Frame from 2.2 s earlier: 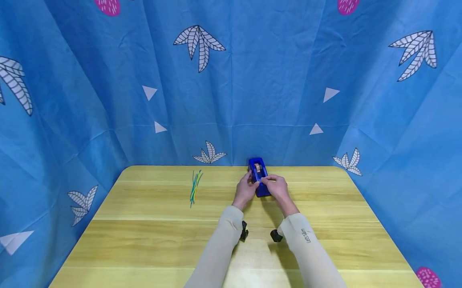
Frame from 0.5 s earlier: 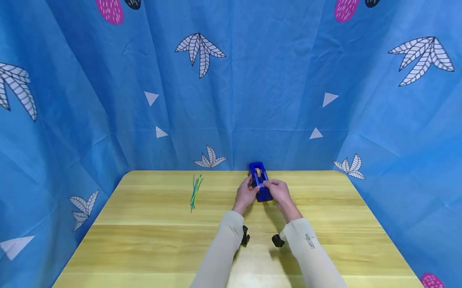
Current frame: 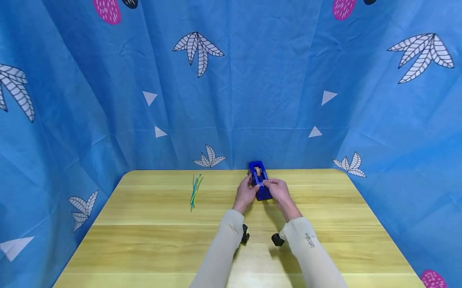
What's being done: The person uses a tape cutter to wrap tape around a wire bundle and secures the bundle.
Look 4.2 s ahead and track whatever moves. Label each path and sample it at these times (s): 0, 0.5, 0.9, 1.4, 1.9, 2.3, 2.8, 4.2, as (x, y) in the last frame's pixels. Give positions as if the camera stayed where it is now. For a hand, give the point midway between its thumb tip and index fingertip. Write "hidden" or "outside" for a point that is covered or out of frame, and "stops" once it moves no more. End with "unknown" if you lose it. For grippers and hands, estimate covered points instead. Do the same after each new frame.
right hand: (265, 181) (265, 182) (266, 182) (267, 183) (267, 185) (268, 187) (270, 189) (272, 197)

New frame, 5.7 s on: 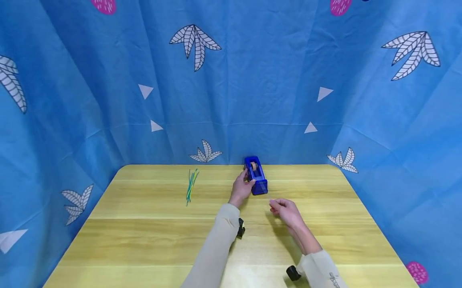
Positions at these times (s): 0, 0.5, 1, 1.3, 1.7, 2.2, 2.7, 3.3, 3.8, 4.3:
strip of clear tape: (266, 192) (266, 194) (267, 196) (269, 198) (269, 199) (269, 200) (268, 201) (267, 201) (267, 202) (269, 205)
right hand: (271, 202) (271, 207) (273, 210) (276, 214) (277, 218) (275, 218) (274, 222) (272, 223) (273, 224) (275, 229)

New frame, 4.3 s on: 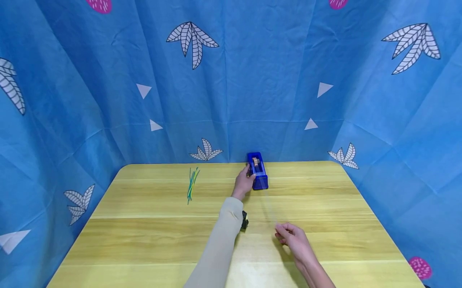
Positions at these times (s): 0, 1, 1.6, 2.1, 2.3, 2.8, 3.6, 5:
left hand: (252, 168) (252, 168) (252, 168) (252, 168) (253, 168) (251, 167) (202, 165) (194, 182)

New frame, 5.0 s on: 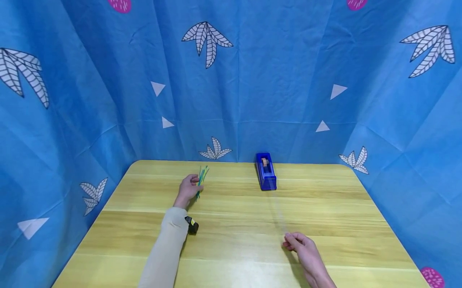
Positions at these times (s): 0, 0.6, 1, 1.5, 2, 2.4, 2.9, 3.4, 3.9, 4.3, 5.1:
green and yellow wire bundle: (201, 181) (209, 182) (210, 183) (209, 183) (211, 186) stops
left hand: (203, 180) (204, 183) (204, 183) (201, 187) (202, 189) stops

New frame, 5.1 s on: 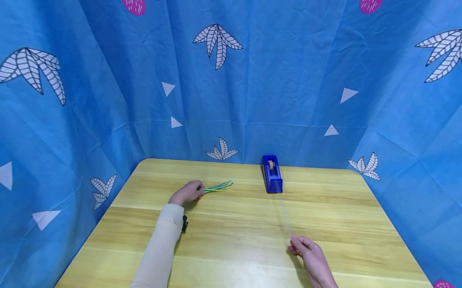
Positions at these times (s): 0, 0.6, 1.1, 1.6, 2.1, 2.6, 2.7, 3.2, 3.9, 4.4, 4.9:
green and yellow wire bundle: (216, 189) (217, 188) (218, 188) (219, 188) (220, 187) (222, 187) (222, 187) (227, 188) (239, 197) (250, 205) (262, 213)
left hand: (207, 191) (209, 190) (210, 189) (211, 188) (213, 187) (213, 188) (214, 188) (218, 189) (228, 196) (238, 203) (249, 211)

